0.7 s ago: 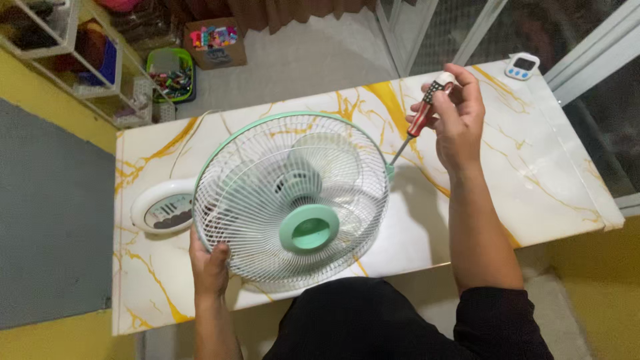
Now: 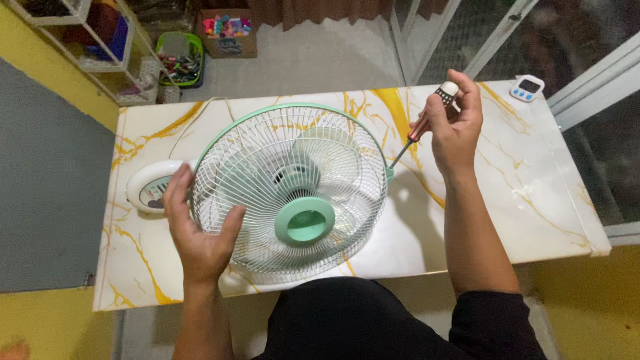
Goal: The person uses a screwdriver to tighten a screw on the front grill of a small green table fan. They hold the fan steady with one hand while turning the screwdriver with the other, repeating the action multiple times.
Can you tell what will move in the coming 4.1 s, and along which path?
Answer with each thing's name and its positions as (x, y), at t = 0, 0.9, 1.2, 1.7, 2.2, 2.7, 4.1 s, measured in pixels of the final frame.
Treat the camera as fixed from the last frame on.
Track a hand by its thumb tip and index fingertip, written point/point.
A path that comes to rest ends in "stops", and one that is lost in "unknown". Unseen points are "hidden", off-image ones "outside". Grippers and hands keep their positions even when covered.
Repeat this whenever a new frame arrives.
red-handled screwdriver with white cap: (422, 123) (419, 125) (419, 124) (416, 126) (415, 127) (409, 124) (411, 123)
left hand: (243, 207)/(191, 170) (298, 138)/(262, 108) (298, 139)/(261, 109) (298, 138)/(261, 110) (296, 138)/(259, 110) (295, 137)/(259, 108) (226, 208)/(185, 186)
right hand: (432, 99)/(448, 76) (435, 100)/(440, 76) (436, 107)/(441, 77) (425, 100)/(434, 75) (420, 96)/(429, 75) (423, 98)/(423, 72) (417, 102)/(437, 71)

